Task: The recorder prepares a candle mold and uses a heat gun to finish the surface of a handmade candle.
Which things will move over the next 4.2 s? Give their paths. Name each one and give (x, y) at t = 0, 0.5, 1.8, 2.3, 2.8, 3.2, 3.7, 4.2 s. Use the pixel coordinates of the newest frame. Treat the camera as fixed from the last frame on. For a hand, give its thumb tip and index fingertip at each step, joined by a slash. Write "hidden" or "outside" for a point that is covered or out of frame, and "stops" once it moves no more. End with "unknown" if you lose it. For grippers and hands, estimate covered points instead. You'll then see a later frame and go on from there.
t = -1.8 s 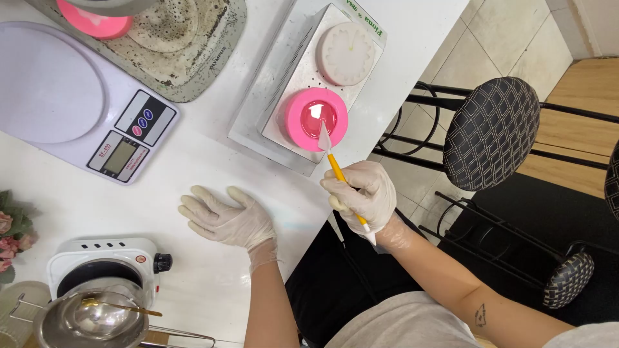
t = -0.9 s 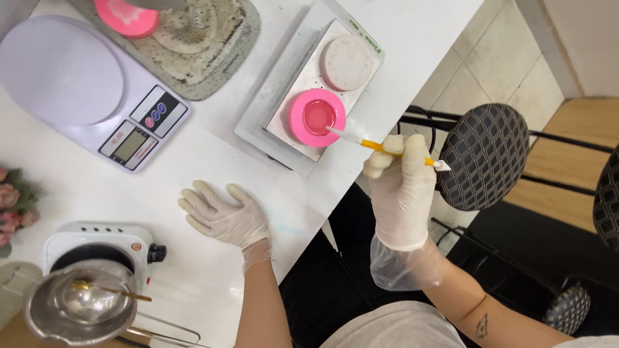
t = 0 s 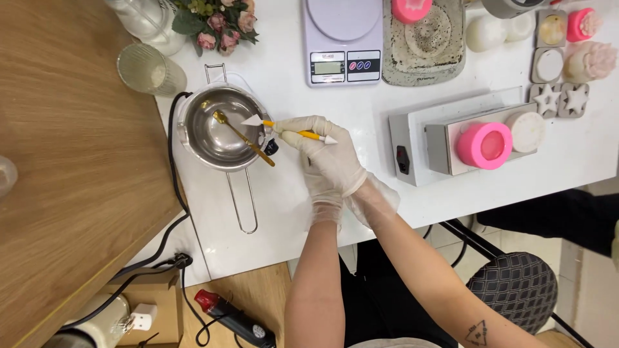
yellow-handled silicone spatula tool: (289, 130) (299, 134) outside (585, 94) (537, 106) (517, 108) stops
left hand: (323, 143)/(328, 136) (346, 153)/(322, 139) (348, 149)/(331, 128) (350, 151)/(339, 131) (348, 122)/(343, 106) (347, 127)/(343, 113) stops
right hand: (288, 140)/(285, 131) (295, 145)/(290, 133) outside (576, 97)/(572, 92) (531, 102)/(533, 102) (507, 107)/(505, 107) (509, 106)/(510, 106) (503, 109)/(503, 109)

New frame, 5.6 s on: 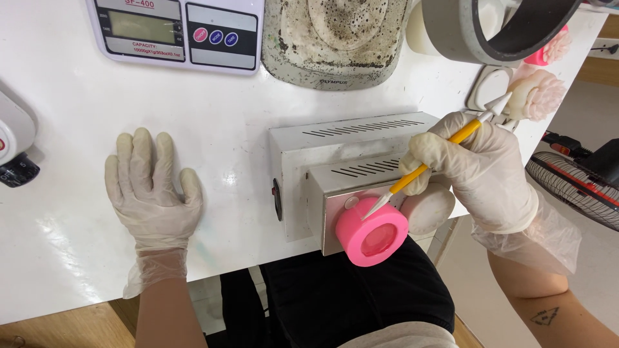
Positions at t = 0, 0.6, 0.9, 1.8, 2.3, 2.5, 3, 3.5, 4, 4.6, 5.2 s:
yellow-handled silicone spatula tool: (438, 155) (436, 153) (438, 152) (444, 152) (442, 154) (442, 154) (440, 160) (448, 174) (449, 163) (420, 153) (394, 154)
left hand: (179, 171)/(163, 138) (181, 170)/(163, 137) (180, 170)/(166, 138) (182, 168)/(167, 135) (184, 169)/(169, 135) (184, 170)/(170, 137) (184, 174)/(169, 141) (186, 180)/(171, 148) (185, 183)/(170, 151) (187, 210)/(173, 182) (304, 260)/(292, 209)
right hand: (422, 143)/(422, 152) (419, 140)/(421, 152) (420, 142)/(420, 151) (427, 139)/(429, 149) (426, 143)/(427, 151) (427, 143)/(428, 152) (425, 150)/(426, 156) (426, 179)/(422, 173) (436, 160)/(431, 161) (413, 156)/(404, 157) (384, 160)/(378, 157)

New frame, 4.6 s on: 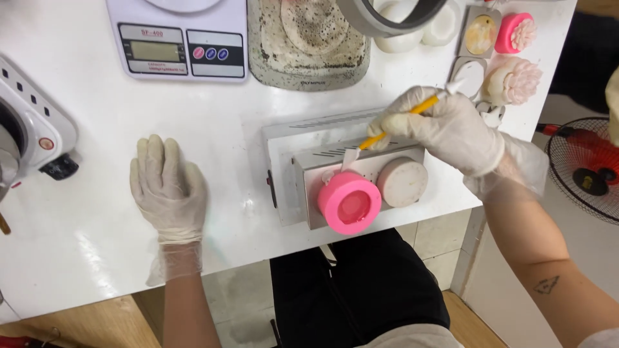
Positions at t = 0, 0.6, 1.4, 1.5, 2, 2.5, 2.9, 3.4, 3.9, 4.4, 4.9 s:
yellow-handled silicone spatula tool: (399, 122) (374, 123) (366, 139) (365, 136) (375, 165) outside outside outside outside outside outside
left hand: (191, 169)/(176, 144) (277, 215)/(275, 171) (262, 215)/(280, 171) (254, 215)/(276, 171) (149, 277)/(188, 224) outside outside outside outside outside outside
right hand: (391, 124)/(385, 125) (363, 128)/(359, 125) (359, 145)/(353, 143) (360, 143)/(354, 141) (355, 179)/(343, 170) outside unknown

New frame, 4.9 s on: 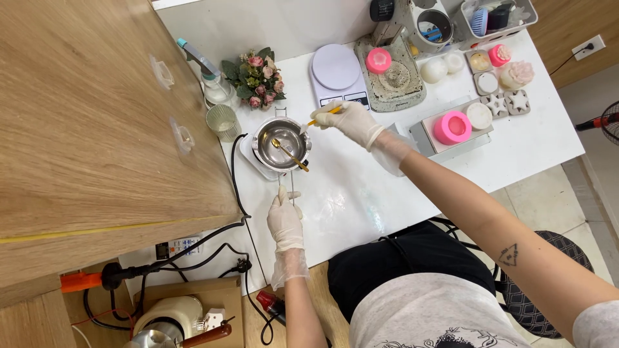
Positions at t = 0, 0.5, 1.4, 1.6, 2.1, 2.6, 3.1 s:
yellow-handled silicone spatula tool: (325, 115) (310, 98) (307, 125) (302, 120) (318, 127) (310, 133) (335, 159)
right hand: (317, 118)/(315, 116) (302, 97)/(305, 101) (295, 127)/(307, 129) (289, 125)/(303, 127) (305, 125)/(315, 130) (305, 133)/(305, 134) (327, 162)/(328, 155)

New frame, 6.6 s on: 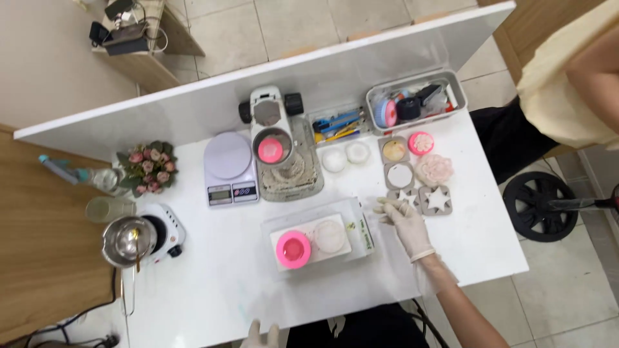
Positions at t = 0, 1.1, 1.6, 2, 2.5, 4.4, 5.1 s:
round white silicone mold: (330, 236) (330, 236) (330, 236) (330, 236) (335, 243) (341, 302) (376, 211)
right hand: (385, 207)/(378, 203) (322, 297)/(338, 278) (312, 278)/(350, 252) (314, 268)/(342, 236) (315, 269)/(343, 238) (298, 299)/(391, 237) (449, 200)/(396, 163)

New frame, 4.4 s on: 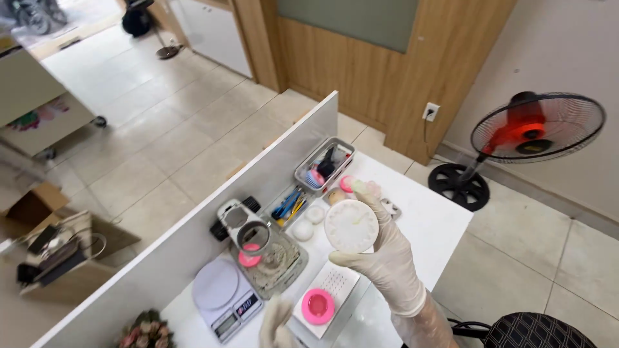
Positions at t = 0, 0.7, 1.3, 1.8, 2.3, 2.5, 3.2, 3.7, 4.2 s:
round white silicone mold: (350, 226) (329, 197) (334, 196) (315, 230) (315, 249) (311, 265) outside outside outside
left hand: (294, 337)/(284, 315) (313, 186)/(307, 181) (320, 181)/(313, 177) (290, 224)/(289, 214) (295, 272)/(286, 251) (296, 300)/(292, 274) outside outside outside
right hand: (329, 262)/(356, 186) (369, 146)/(334, 156) (347, 171)/(347, 193) (328, 202)/(318, 228) (338, 222)/(319, 251) (338, 250)/(323, 278) outside outside outside

